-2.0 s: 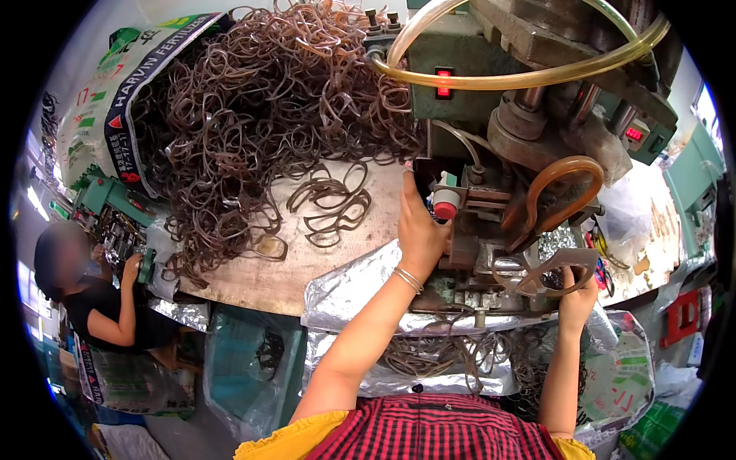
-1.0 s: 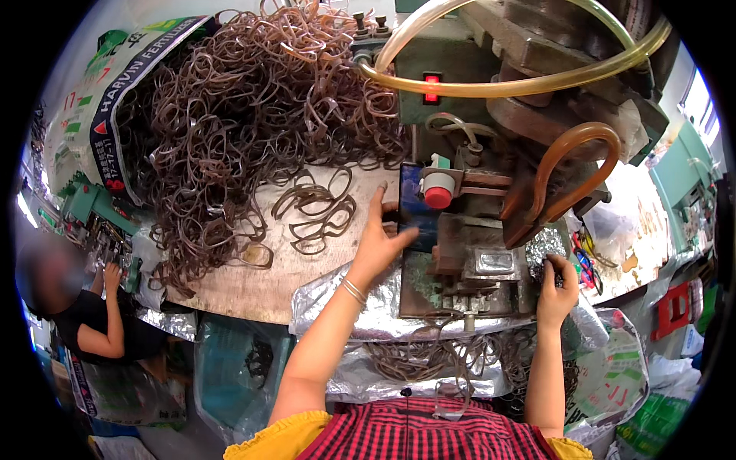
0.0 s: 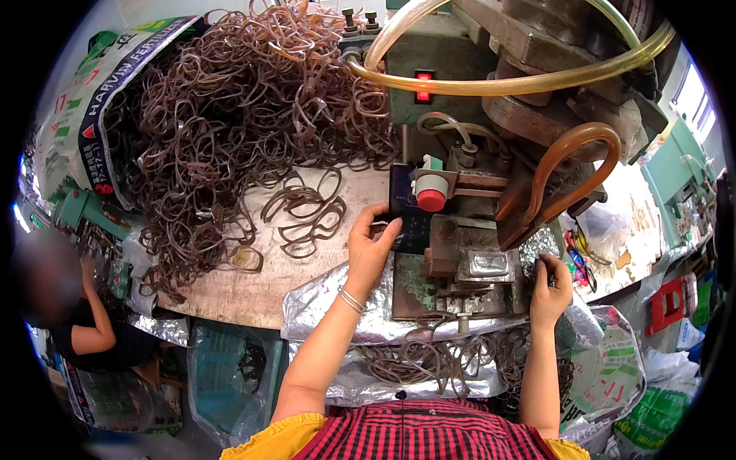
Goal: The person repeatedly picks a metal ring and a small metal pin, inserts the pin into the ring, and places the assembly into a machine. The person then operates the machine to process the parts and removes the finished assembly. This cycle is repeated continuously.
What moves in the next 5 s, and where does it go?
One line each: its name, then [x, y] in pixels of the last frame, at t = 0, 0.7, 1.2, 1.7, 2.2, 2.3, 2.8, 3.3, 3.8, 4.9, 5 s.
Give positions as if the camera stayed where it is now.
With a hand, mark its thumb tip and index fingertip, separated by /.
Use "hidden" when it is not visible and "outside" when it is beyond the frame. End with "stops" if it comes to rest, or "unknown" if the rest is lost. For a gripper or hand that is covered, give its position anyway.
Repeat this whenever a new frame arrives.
brown eyeglass frame: [312, 237] [312, 237] [312, 237] [312, 237] [310, 226] [304, 228] [301, 199] [377, 200] [453, 268] [514, 270] [514, 270]
left hand: [397, 224]/[389, 208] [419, 239]/[392, 207] [413, 235]/[390, 209] [417, 227]/[384, 200] [308, 232]/[297, 233] [302, 237]/[294, 239] [318, 230]/[310, 188] [395, 243]/[399, 206] [457, 280]/[485, 280] [403, 247]/[387, 236] [386, 236]/[371, 227]
right hand: [543, 264]/[545, 258] [543, 263]/[544, 258] [543, 264]/[546, 258] [544, 265]/[545, 260] [543, 264]/[545, 258] [543, 263]/[545, 257] [493, 249]/[502, 227] [499, 297]/[516, 246] [535, 266]/[541, 267] [535, 244]/[537, 239] [536, 248]/[537, 241]

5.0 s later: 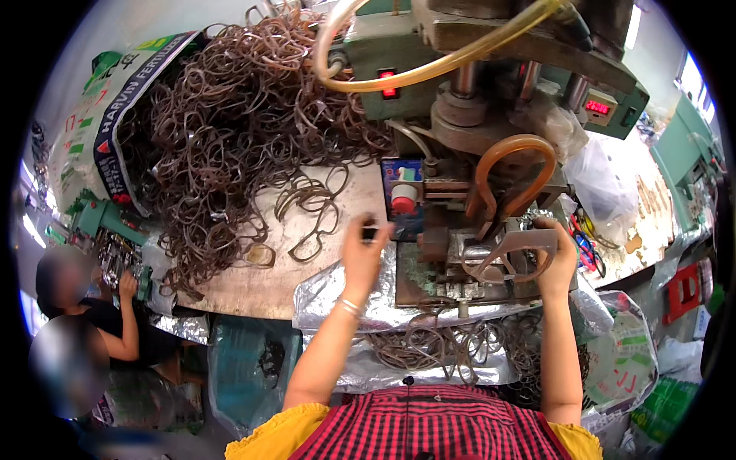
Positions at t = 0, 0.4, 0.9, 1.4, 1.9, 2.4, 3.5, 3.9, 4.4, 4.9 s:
brown eyeglass frame: [314, 232] [312, 223] [352, 177] [483, 244] [482, 258] [489, 254] [512, 257] [512, 257] [512, 257] hidden
brown eyeglass frame: [293, 197] [293, 197] hidden hidden hidden hidden [302, 198] [323, 210] [379, 192] [490, 236]
left hand: [388, 227]/[374, 219] [325, 237]/[316, 237] [363, 210]/[362, 176] [448, 270]/[478, 260] [451, 272]/[470, 273] [450, 268]/[476, 272] [300, 211]/[303, 201] [316, 216]/[315, 212] [357, 223]/[360, 199] [445, 271]/[475, 257]
right hand: [537, 232]/[537, 225] [529, 271]/[528, 260] [484, 239]/[493, 209] [537, 250]/[544, 242] [545, 263]/[547, 259] [561, 230]/[563, 226] [569, 278]/[569, 271] [499, 238]/[501, 221] [489, 254]/[495, 217] [537, 244]/[544, 239]

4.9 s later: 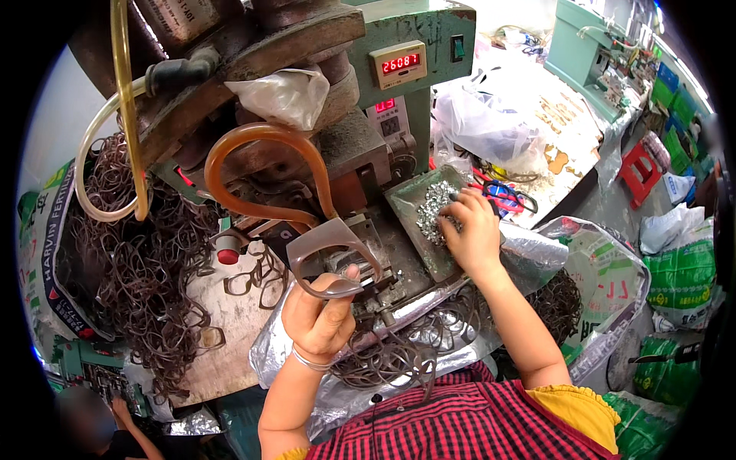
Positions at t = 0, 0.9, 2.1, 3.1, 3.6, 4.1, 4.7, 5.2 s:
brown eyeglass frame: [333, 259] [418, 381] stops
brown eyeglass frame: [255, 279] [255, 279] [241, 271] [199, 250] [339, 256] [352, 267] [390, 256] [390, 256]
left hand: [341, 294]/[353, 274] [188, 298]/[180, 282] [251, 291]/[244, 279] [220, 276]/[198, 255] [342, 296]/[354, 279] [348, 294]/[360, 280] [315, 275]/[300, 261] [251, 285]/[249, 284]
right hand: [444, 218]/[449, 210] [452, 208]/[450, 199] [372, 246]/[373, 216] [366, 267]/[361, 213] [452, 228]/[460, 225] [429, 229]/[428, 215] [438, 207]/[437, 198] [506, 241]/[504, 234]

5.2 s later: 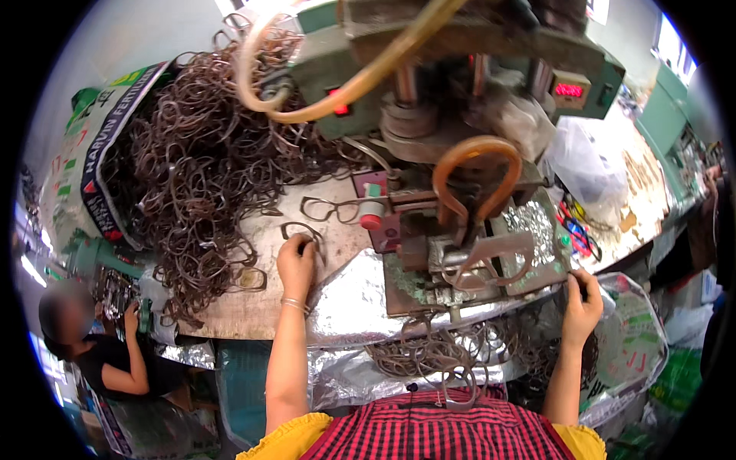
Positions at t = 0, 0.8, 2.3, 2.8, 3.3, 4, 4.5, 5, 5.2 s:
brown eyeglass frame: [302, 238] [310, 195] [463, 261] [463, 268] [484, 264] [484, 264] [484, 264] hidden hidden
brown eyeglass frame: [330, 209] [330, 209] [330, 209] [330, 209] [325, 208] [303, 232] [442, 248] [464, 263] [466, 266]
left hand: [311, 242]/[308, 240] [316, 232]/[311, 210] [430, 278]/[439, 287] [418, 290]/[436, 282] [317, 222]/[316, 219] [309, 258]/[299, 233] [419, 285]/[442, 274] [434, 283]/[452, 280] [432, 285]/[445, 285]
right hand: [571, 276]/[571, 270] [462, 248]/[469, 210] [541, 234]/[544, 229] [543, 232]/[546, 227] [540, 238]/[540, 232] [471, 239]/[482, 205] [516, 248]/[523, 227] [543, 226]/[549, 228] [536, 228]/[543, 220]

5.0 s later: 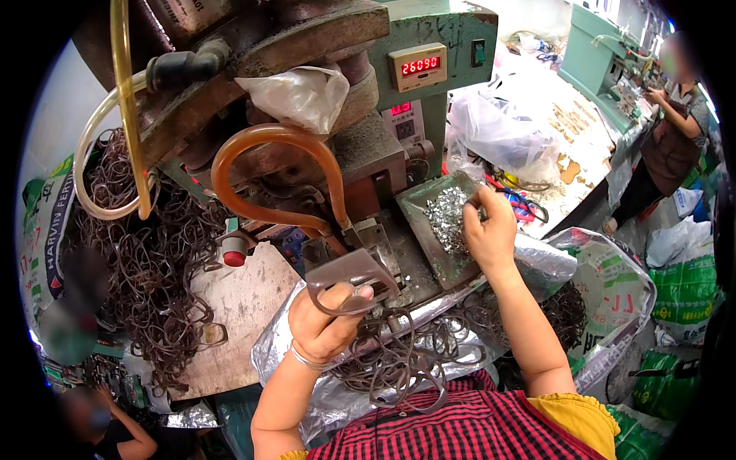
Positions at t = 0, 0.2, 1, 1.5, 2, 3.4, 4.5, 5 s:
brown eyeglass frame: [351, 283] [349, 287] [341, 303] [341, 303] [341, 303] hidden hidden hidden
brown eyeglass frame: hidden hidden hidden hidden [211, 262] [364, 276] stops
brown eyeglass frame: hidden hidden hidden hidden hidden hidden [261, 277] [205, 286]
left hand: [351, 301]/[362, 297] [349, 304]/[356, 303] [195, 285]/[189, 275] [211, 286]/[204, 276] [224, 286]/[212, 270] [248, 278]/[241, 268] [257, 286]/[246, 282] [244, 289]/[235, 268]
right hand: [466, 208]/[473, 208] [459, 212]/[465, 201] [442, 225]/[443, 215] [402, 246]/[401, 226] [367, 253]/[372, 214] [450, 217]/[452, 213] [385, 245]/[388, 214] [374, 281]/[371, 229]

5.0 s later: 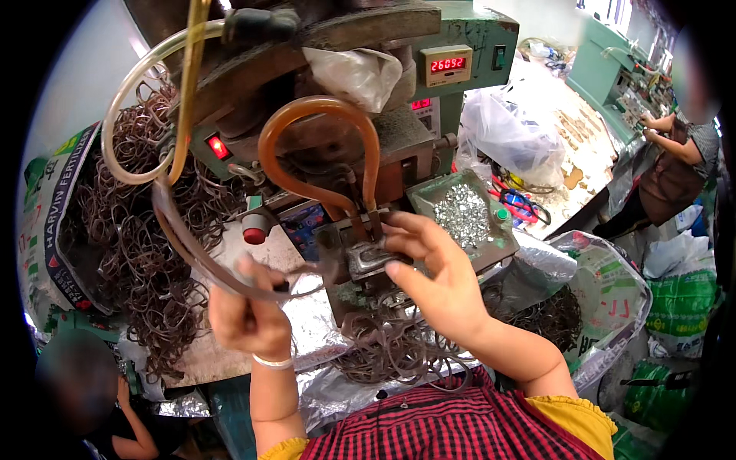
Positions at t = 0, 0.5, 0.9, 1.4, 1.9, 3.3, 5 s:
brown eyeglass frame: [224, 264] [356, 269] [350, 275] [416, 255] [416, 255] [416, 255] hidden
brown eyeglass frame: hidden hidden hidden hidden [207, 244] [282, 268] [434, 258]
left hand: [261, 271]/[255, 247] [363, 278]/[377, 282] [355, 282]/[372, 278] [326, 309]/[327, 303] [208, 254]/[207, 245] [284, 291]/[277, 274] [266, 296]/[264, 286]
right hand: [392, 269]/[391, 219] [465, 228]/[473, 224] [478, 208]/[481, 206] [471, 211]/[472, 205] [488, 229]/[489, 222] [421, 258]/[407, 214] [454, 215]/[455, 208]

